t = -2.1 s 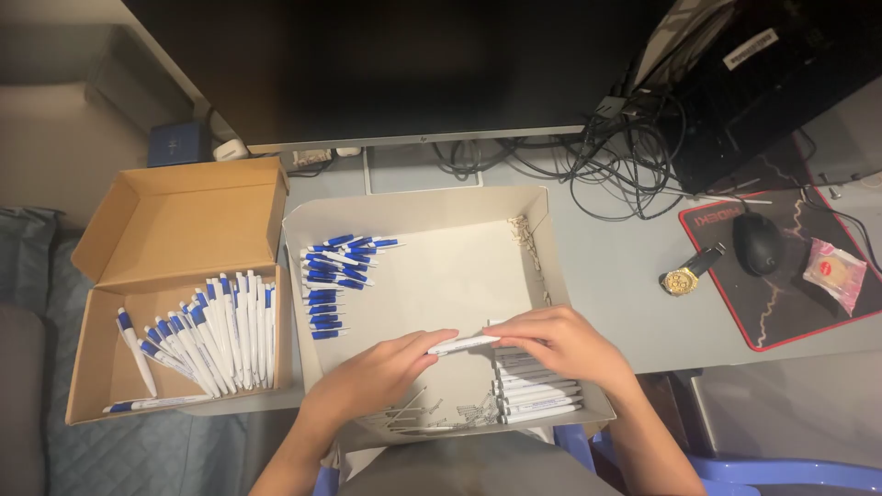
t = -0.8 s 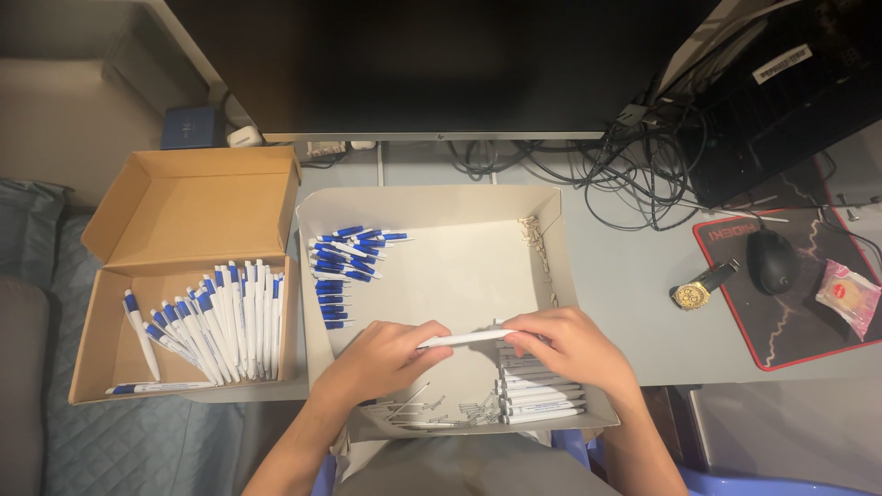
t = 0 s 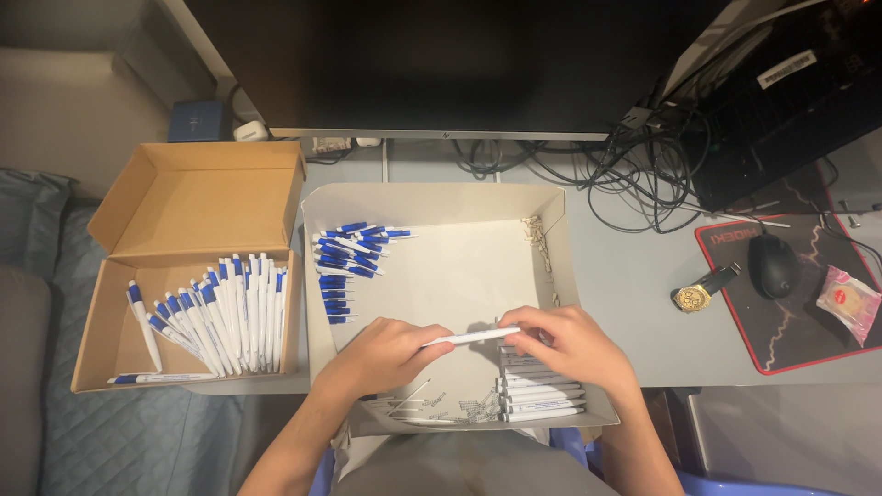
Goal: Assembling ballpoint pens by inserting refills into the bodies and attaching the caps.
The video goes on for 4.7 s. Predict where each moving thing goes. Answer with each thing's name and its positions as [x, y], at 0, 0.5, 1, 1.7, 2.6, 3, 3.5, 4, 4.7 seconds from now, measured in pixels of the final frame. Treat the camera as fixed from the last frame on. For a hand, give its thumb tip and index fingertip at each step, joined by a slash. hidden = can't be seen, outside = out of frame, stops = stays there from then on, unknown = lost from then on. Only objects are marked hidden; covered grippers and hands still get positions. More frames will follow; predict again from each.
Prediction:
left hand: [446, 346]/[449, 350] [447, 350]/[453, 348] [446, 346]/[453, 348] [446, 347]/[459, 346] [448, 345]/[452, 355] [449, 346]/[450, 358] [451, 359]/[449, 358] [452, 354]/[447, 361] [453, 362]/[456, 357]
right hand: [512, 338]/[496, 328] [510, 334]/[499, 343] [508, 339]/[499, 342] [507, 341]/[513, 357] [508, 348]/[528, 369] [510, 347]/[525, 372] [511, 342]/[528, 372] [509, 348]/[501, 350] [509, 338]/[536, 373]

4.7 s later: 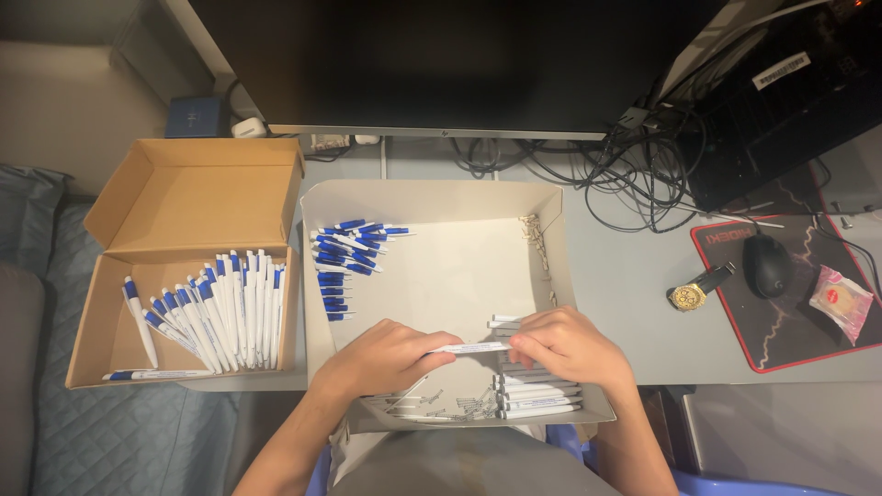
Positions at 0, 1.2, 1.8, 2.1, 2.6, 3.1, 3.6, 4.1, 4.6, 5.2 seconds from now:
white ballpoint pen with blue cap: [469, 349] [468, 346] [464, 351] [469, 350] [470, 351] [457, 343] [142, 264] [209, 290] [209, 308] [211, 328]
left hand: [451, 359]/[454, 354] [450, 353]/[451, 358] [448, 361]/[458, 354] [448, 358]/[455, 355] [451, 360]/[460, 353] [437, 349]/[443, 327] [112, 233]/[124, 228] [226, 260]/[201, 244] [220, 264]/[198, 263] [386, 377]/[399, 359]
right hand: [508, 335]/[534, 370] [502, 353]/[494, 347] [510, 339]/[521, 365] [502, 352]/[502, 357] [503, 352]/[529, 364] [499, 354]/[528, 372] [506, 350]/[519, 351] [518, 370]/[535, 366] [514, 367]/[531, 364] [520, 377]/[519, 362]

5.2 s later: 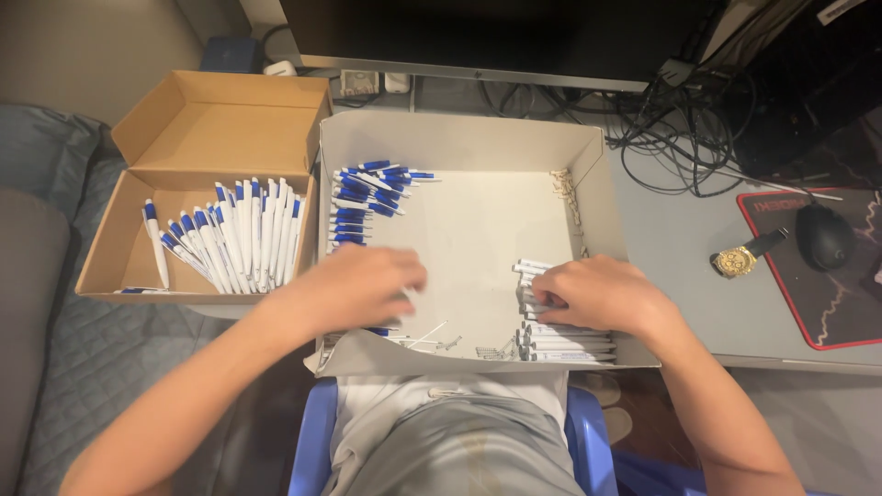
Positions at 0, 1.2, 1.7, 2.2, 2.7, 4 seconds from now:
thin white ink refill: [425, 336] [435, 346] [463, 322] [479, 354] [478, 332] [482, 268]
left hand: [404, 306]/[419, 291] [411, 338]/[414, 341] [439, 337]/[445, 333] [463, 361]/[459, 357] [465, 360]/[456, 351] [495, 298]/[490, 298]
right hand: [548, 321]/[548, 308] [543, 321]/[542, 311] [539, 318]/[539, 310] [540, 317]/[537, 309] [541, 314]/[539, 309] [533, 282]/[531, 275]

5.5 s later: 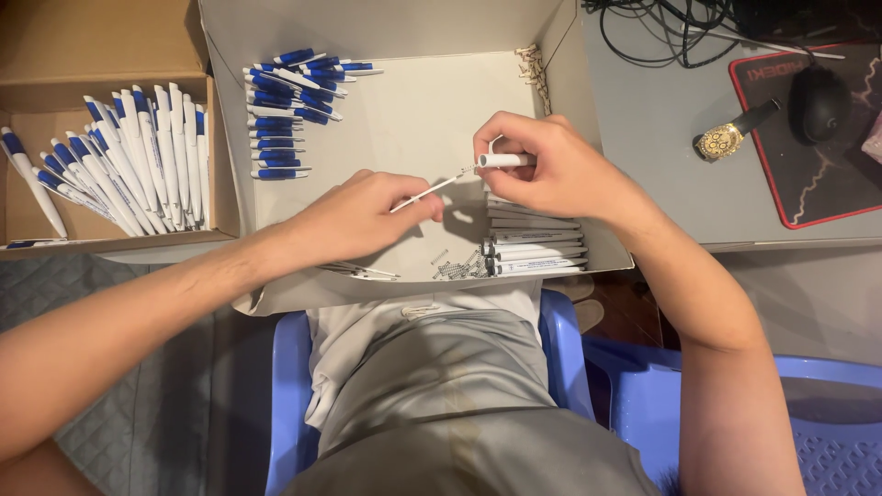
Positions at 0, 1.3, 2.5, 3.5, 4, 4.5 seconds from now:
white pen barrel: [513, 161] [505, 177] [486, 179] [492, 185] [483, 176] [476, 186]
left hand: [439, 201]/[439, 226] [440, 185]/[448, 191] [426, 186]/[419, 181] [427, 200]/[443, 168] [434, 187]/[439, 126] [466, 197]/[462, 189]
right hand: [490, 174]/[480, 163] [480, 184]/[474, 180] [475, 180]/[472, 182] [466, 190]/[464, 186] [468, 182]/[467, 175] [471, 198]/[470, 191]

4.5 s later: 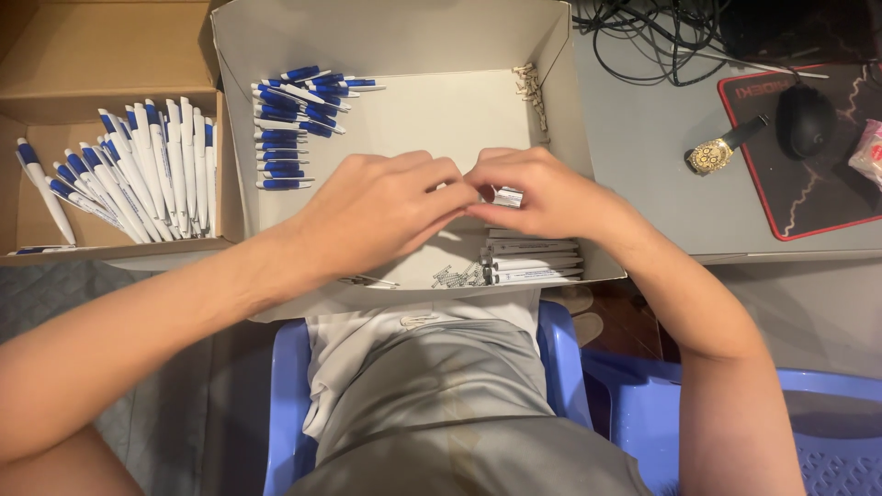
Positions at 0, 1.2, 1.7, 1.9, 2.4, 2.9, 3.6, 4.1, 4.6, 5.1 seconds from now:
white pen barrel: [471, 197] [432, 221] [433, 214] [428, 214] [433, 212] [438, 211] [432, 206] [429, 213] stops
blue pen cap with white clip: hidden hidden hidden hidden hidden hidden hidden [325, 252] [328, 252] [357, 208]
small beige plastic clicker insert: hidden hidden hidden hidden [458, 124] [440, 202] [432, 197] stops
left hand: [462, 208]/[458, 200] [438, 230]/[433, 225] [437, 218]/[428, 204] [435, 215]/[428, 195] [436, 217]/[446, 210] [427, 219]/[442, 211] [422, 210]/[435, 202] [307, 167]/[310, 164] [309, 250]/[313, 240] [341, 216]/[346, 209]
right hand: [467, 209]/[466, 203] [522, 87]/[520, 96] [547, 89]/[540, 99] [540, 89]/[536, 98] [464, 123]/[458, 127] [451, 194]/[445, 197] [446, 193]/[437, 200] [441, 199]/[435, 206] [437, 204]/[431, 207] [435, 212]/[427, 199]

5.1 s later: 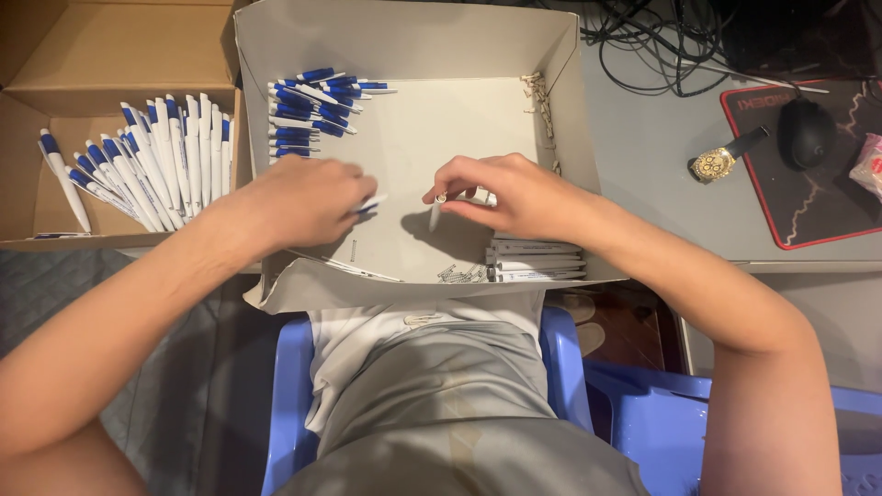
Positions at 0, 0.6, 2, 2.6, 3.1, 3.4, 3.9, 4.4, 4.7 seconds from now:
white pen barrel: [436, 214] [456, 182] [477, 191] [478, 191] [481, 201] [475, 203] [461, 213] [471, 209] [469, 212]
blue pen cap with white clip: [365, 205] [420, 171] [420, 187] [422, 193] [430, 205] [425, 202] [396, 213] [401, 211] [405, 211]
small beige plastic clicker insert: [440, 198] [444, 175] [439, 191] hidden hidden hidden hidden hidden hidden
left hand: [349, 213]/[354, 206] [406, 175]/[399, 180] [407, 188]/[392, 200] [410, 196]/[397, 207] [427, 211]/[430, 206] [426, 209]/[427, 203] [399, 217]/[397, 222] [411, 212]/[408, 222] [412, 215]/[413, 219]
right hand: [442, 209]/[435, 196] [448, 186]/[445, 175] [448, 197]/[439, 183] [447, 199]/[438, 183] [449, 214]/[443, 187] [456, 225]/[455, 187] [512, 214]/[494, 199] [507, 216]/[493, 207] [508, 213]/[490, 212]

